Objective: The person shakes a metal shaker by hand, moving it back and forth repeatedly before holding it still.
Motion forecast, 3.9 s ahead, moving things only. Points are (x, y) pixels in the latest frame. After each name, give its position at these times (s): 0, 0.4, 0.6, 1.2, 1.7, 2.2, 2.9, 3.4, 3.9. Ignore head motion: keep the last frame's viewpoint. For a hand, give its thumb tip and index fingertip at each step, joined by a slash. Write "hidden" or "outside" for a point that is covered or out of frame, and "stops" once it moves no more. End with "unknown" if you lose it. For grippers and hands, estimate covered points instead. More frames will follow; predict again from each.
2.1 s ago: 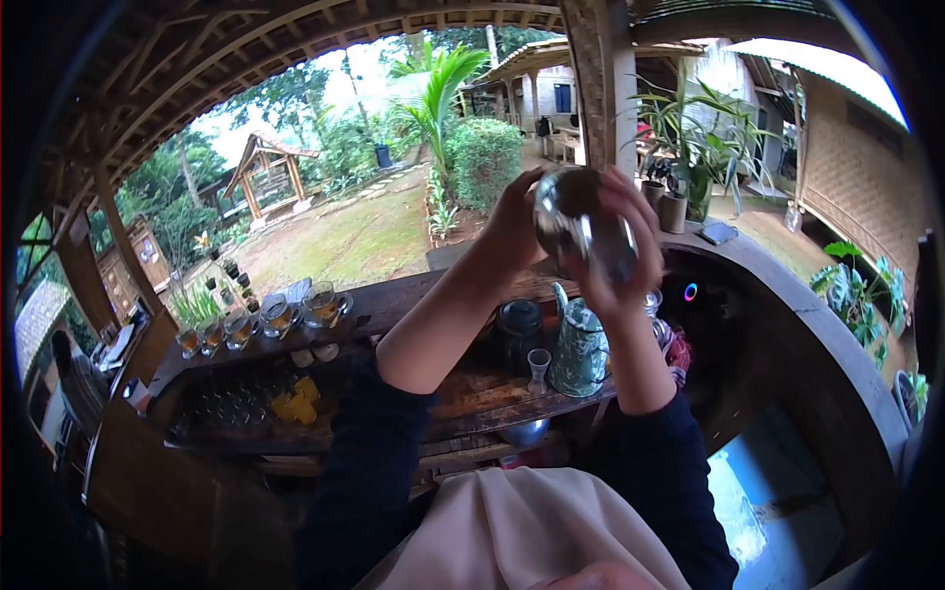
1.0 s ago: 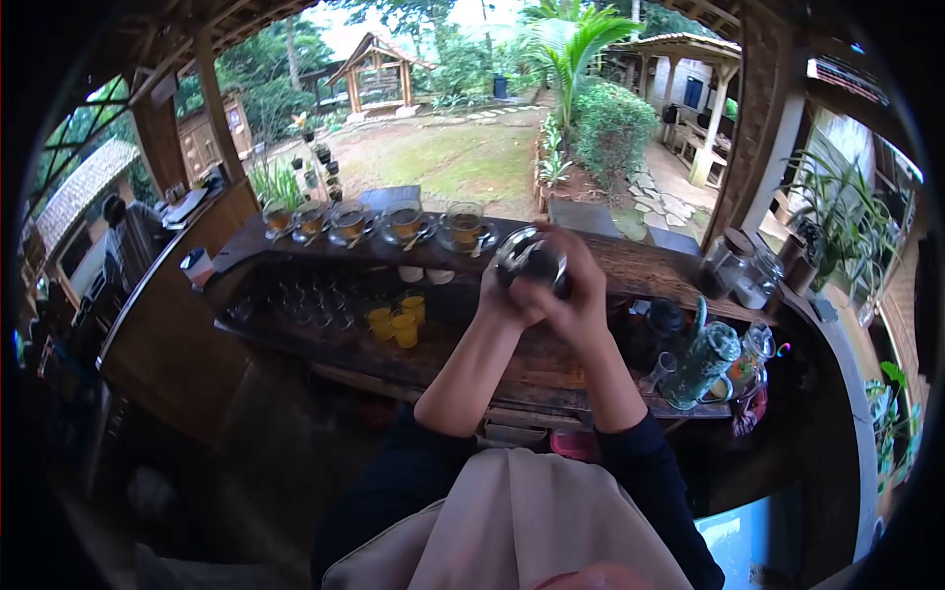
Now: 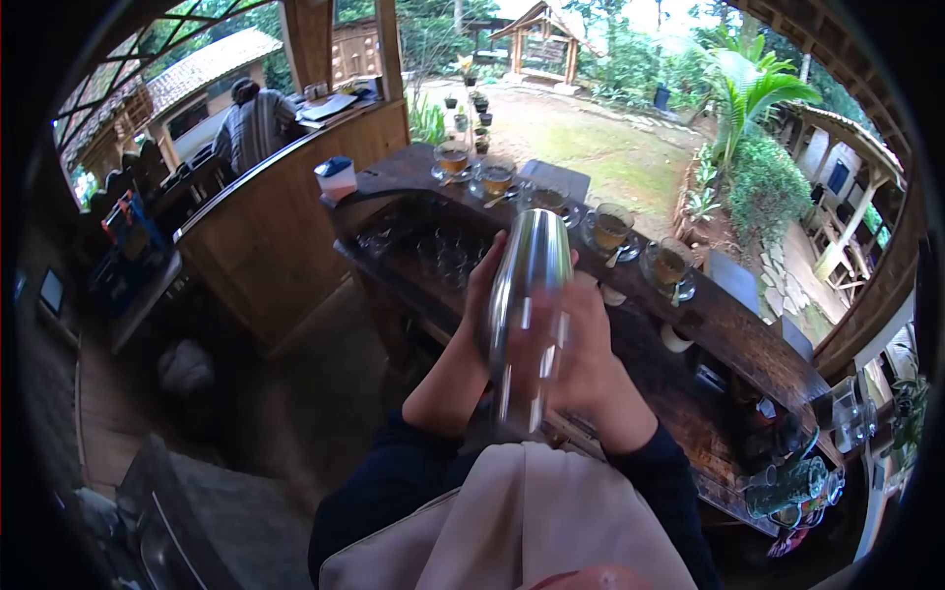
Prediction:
stainless steel cocktail shaker: (529, 310) (634, 427) (703, 378) (886, 409) hidden hidden (851, 526) (792, 484) (642, 424)
left hand: (495, 248)/(551, 244) (570, 284)/(653, 288) (665, 275)/(707, 285) (868, 362)/(872, 366) unknown
right hand: (518, 364)/(519, 347) (625, 518)/(624, 538) (710, 439)/(734, 420) unknown

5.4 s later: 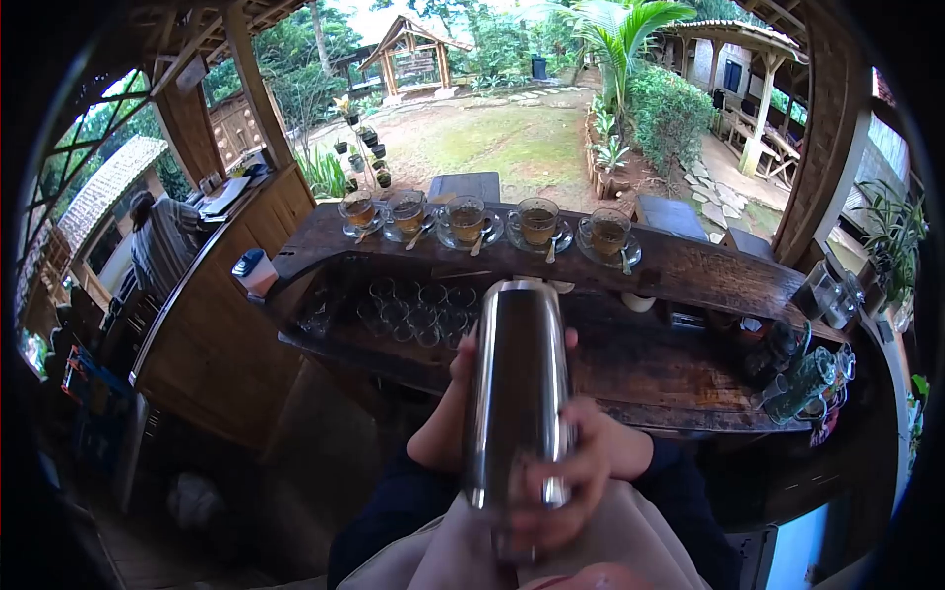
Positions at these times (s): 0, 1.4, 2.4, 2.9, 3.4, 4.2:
stainless steel cocktail shaker: (518, 406) (505, 438) (514, 411) (521, 276) (522, 205) (540, 368)
left hand: (454, 331)/(543, 307) (415, 384)/(482, 291) (430, 238)/(517, 200) (511, 162)/(554, 168) (538, 145)/(561, 143) (505, 219)/(544, 222)
right hand: (502, 496)/(518, 532) (513, 530)/(511, 553) (522, 486)/(497, 517) (535, 415)/(500, 416) (546, 293)/(510, 241) (540, 435)/(518, 477)

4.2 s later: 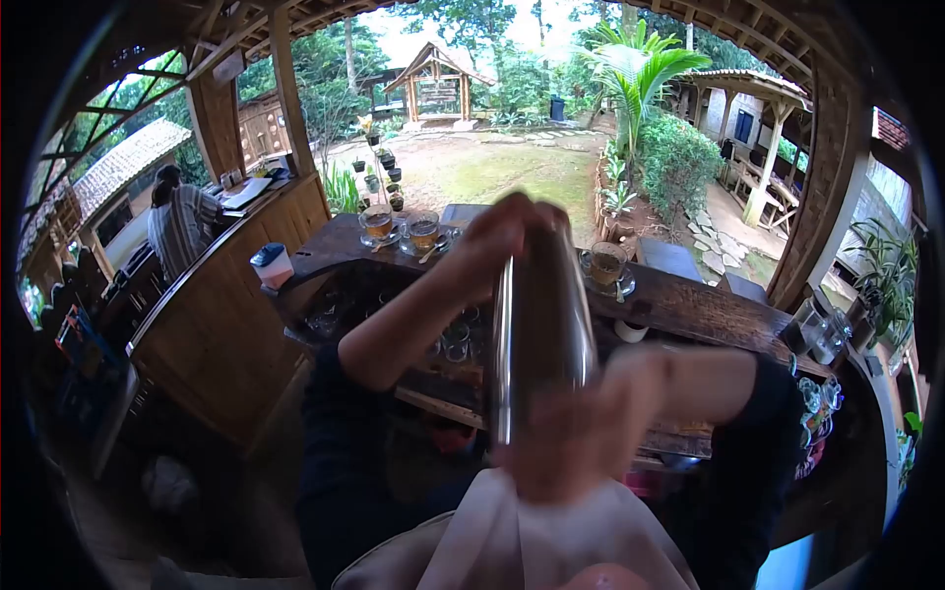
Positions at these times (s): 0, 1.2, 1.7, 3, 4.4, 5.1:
stainless steel cocktail shaker: (537, 339) (561, 260) (540, 307) (829, 242) (904, 299) (895, 366)
left hand: (518, 221)/(548, 229) (558, 183)/(579, 180) (517, 193)/(552, 194) (804, 200)/(814, 214) (885, 255)/(889, 271) (905, 304)/(910, 305)
right hand: (534, 400)/(514, 428) (542, 355)/(541, 319) (537, 390)/(515, 397) (831, 288)/(848, 254) (907, 327)/(918, 305) (872, 394)/(876, 395)

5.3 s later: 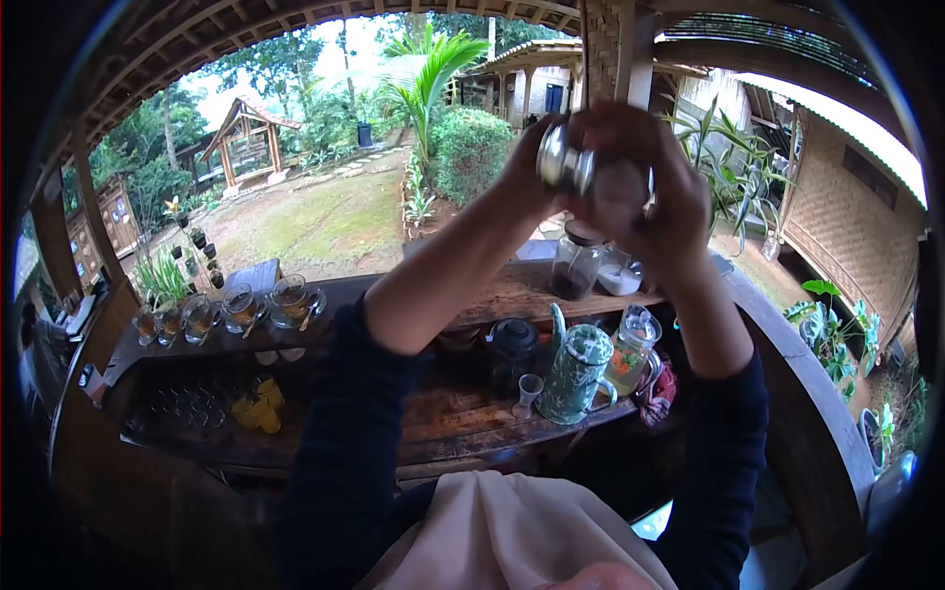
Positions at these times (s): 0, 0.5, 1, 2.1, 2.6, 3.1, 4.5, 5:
stainless steel cocktail shaker: (591, 170) (450, 266) (323, 335) (168, 356) (160, 349) (158, 364) (614, 177) (684, 190)
left hand: (568, 110)/(601, 118) (426, 163)/(467, 157) (288, 230)/(333, 216) (176, 303)/(194, 295) (153, 315)/(171, 308) (152, 331)/(170, 317) (580, 141)/(612, 148) (631, 168)/(657, 179)
right hand: (568, 239)/(577, 183) (421, 330)/(407, 296) (337, 418)/(305, 419) (138, 403)/(132, 356) (158, 392)/(145, 367) (152, 406)/(140, 390) (610, 208)/(629, 164) (679, 231)/(712, 178)

